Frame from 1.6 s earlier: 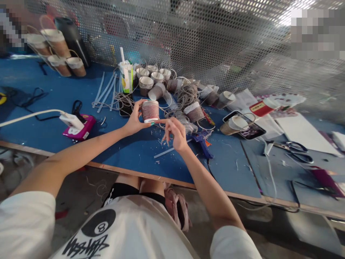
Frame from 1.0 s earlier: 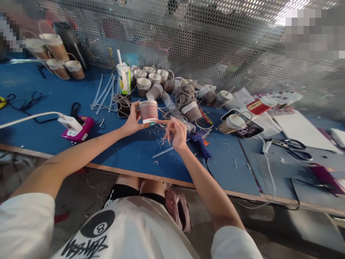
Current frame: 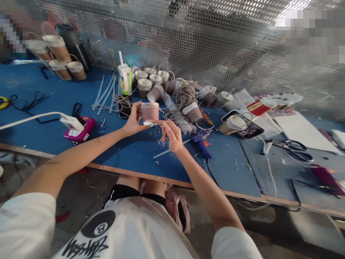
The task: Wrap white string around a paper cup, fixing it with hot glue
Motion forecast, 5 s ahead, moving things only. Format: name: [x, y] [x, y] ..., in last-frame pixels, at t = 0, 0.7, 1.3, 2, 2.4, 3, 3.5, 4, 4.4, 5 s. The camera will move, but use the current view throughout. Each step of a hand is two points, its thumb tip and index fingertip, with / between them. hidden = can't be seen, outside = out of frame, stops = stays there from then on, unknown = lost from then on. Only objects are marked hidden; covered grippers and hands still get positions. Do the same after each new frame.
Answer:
blue hot glue gun: [201, 142] [201, 142] [201, 142] [201, 142] [200, 139] [210, 116] [182, 123] [176, 126] [176, 125] [180, 124]
left hand: [150, 129]/[143, 105] [150, 127]/[141, 103] [152, 134]/[152, 108] [152, 123]/[142, 101] [153, 122]/[142, 102] [153, 121]/[143, 102] [153, 124]/[146, 104] [154, 123]/[147, 103] [154, 124]/[147, 102] [152, 123]/[144, 102]
right hand: [165, 125]/[163, 134] [177, 122]/[170, 131] [154, 131]/[165, 108] [170, 120]/[178, 109] [194, 149]/[205, 139] [199, 112]/[193, 119] [168, 123]/[173, 127] [162, 127]/[167, 129] [164, 129]/[169, 131] [170, 129]/[173, 129]

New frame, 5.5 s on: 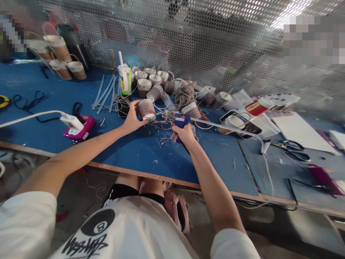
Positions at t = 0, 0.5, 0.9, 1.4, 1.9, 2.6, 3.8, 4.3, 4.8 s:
string-wrapped paper cup: [147, 109] [146, 107] [147, 110] [146, 110] [147, 111] [147, 112] [149, 111] [150, 111] [152, 116]
blue hot glue gun: [182, 123] [180, 123] [202, 134] [192, 142] stops
left hand: [150, 122]/[141, 102] [149, 121]/[139, 100] [151, 122]/[144, 99] [151, 121]/[144, 97] [152, 123]/[145, 99] [152, 124]/[147, 100] [148, 127]/[142, 103] [148, 128]/[142, 102] [151, 135]/[148, 106]
right hand: [170, 127]/[174, 128] [170, 127]/[173, 130] [194, 139]/[204, 138] [154, 127]/[153, 126] [164, 115]/[162, 124] [167, 114]/[162, 124] [176, 113]/[169, 123] [177, 112]/[178, 115] [151, 127]/[161, 105]

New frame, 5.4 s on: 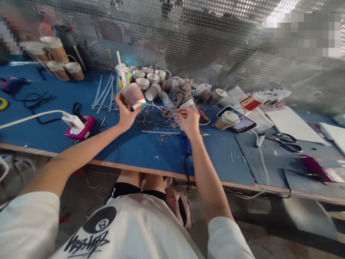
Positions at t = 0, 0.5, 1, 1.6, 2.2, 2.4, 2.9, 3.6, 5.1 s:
string-wrapped paper cup: [134, 97] [132, 97] [119, 89] [146, 106] [149, 109] stops
blue hot glue gun: [189, 139] [189, 139] [190, 138] [230, 118] [179, 120] [180, 121] [183, 121] [186, 118] [198, 137]
white string: [161, 107] [163, 113] [153, 109] [159, 127] [159, 127] [159, 128] [159, 128] [160, 128] [160, 125]
left hand: [142, 109]/[122, 91] [141, 105]/[122, 94] [130, 98]/[110, 91] [151, 117]/[141, 96] [153, 122]/[146, 99] [154, 122]/[145, 99] [152, 121]/[143, 100] [150, 120]/[140, 97] [151, 120]/[143, 99]
right hand: [178, 113]/[176, 110] [201, 123]/[198, 114] [184, 142]/[197, 138] [220, 114]/[209, 118] [166, 123]/[170, 129] [165, 122]/[172, 129] [166, 121]/[175, 130] [172, 119]/[178, 124] [181, 108]/[178, 121]

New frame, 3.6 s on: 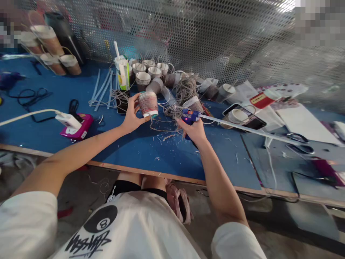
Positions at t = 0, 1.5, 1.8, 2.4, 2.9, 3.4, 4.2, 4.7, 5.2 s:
blue hot glue gun: [190, 117] [203, 141] stops
left hand: [151, 119]/[140, 94] [152, 119]/[144, 96] [154, 123]/[146, 98] stops
right hand: [174, 118]/[181, 124] [184, 107]/[181, 121] [176, 116]/[173, 122] [190, 107]/[182, 123] [177, 114]/[174, 130] [181, 110]/[174, 126] [182, 108]/[177, 123] [175, 115]/[170, 129] [186, 111]/[183, 124]

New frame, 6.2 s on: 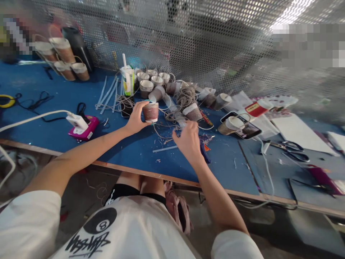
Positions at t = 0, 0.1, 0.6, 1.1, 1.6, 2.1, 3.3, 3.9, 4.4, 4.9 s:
blue hot glue gun: [203, 144] [204, 143] [208, 140] [193, 116] [182, 122] [183, 123] [187, 124] stops
white string: [161, 135] [161, 134] [163, 132] [164, 131] [161, 131] [161, 130] [162, 128] stops
right hand: [175, 130]/[182, 122] [186, 137]/[200, 133] [201, 144]/[214, 145] [184, 114]/[182, 121] [166, 124]/[172, 131] [166, 124]/[172, 130] [169, 123]/[177, 132] [170, 123]/[179, 132] [170, 123]/[179, 133] [170, 124]/[175, 132]

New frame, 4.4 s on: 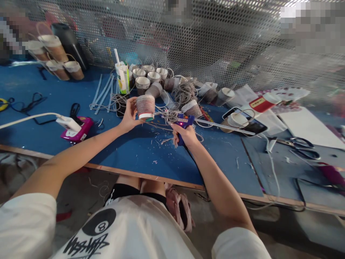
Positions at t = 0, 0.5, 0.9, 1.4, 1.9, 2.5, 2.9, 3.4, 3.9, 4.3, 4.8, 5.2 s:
string-wrapped paper cup: [146, 107] [146, 107] [145, 107] [144, 106] [146, 107] [148, 111] [146, 108] [145, 112] [146, 112] [146, 112] [149, 118] [149, 117]
blue hot glue gun: [185, 124] [183, 125] [184, 125] [184, 125] [184, 125] [178, 125] [202, 130] [207, 143] [211, 147] stops
left hand: [145, 123]/[138, 99] [146, 124]/[140, 97] [146, 123]/[137, 98] [144, 122]/[136, 98] [146, 123]/[139, 96] [151, 125]/[145, 98] [149, 120]/[140, 98] [149, 121]/[147, 99] [152, 122]/[143, 99] [151, 122]/[144, 99] [153, 129]/[149, 105] [152, 128]/[149, 104]
right hand: [167, 122]/[177, 133] [167, 123]/[172, 132] [166, 122]/[175, 133] [167, 122]/[176, 133] [167, 123]/[174, 133] [161, 125]/[170, 133] [187, 130]/[190, 137] [199, 136]/[214, 134] [157, 125]/[154, 127] [170, 113]/[171, 126] [167, 118]/[165, 130] [174, 114]/[170, 126]

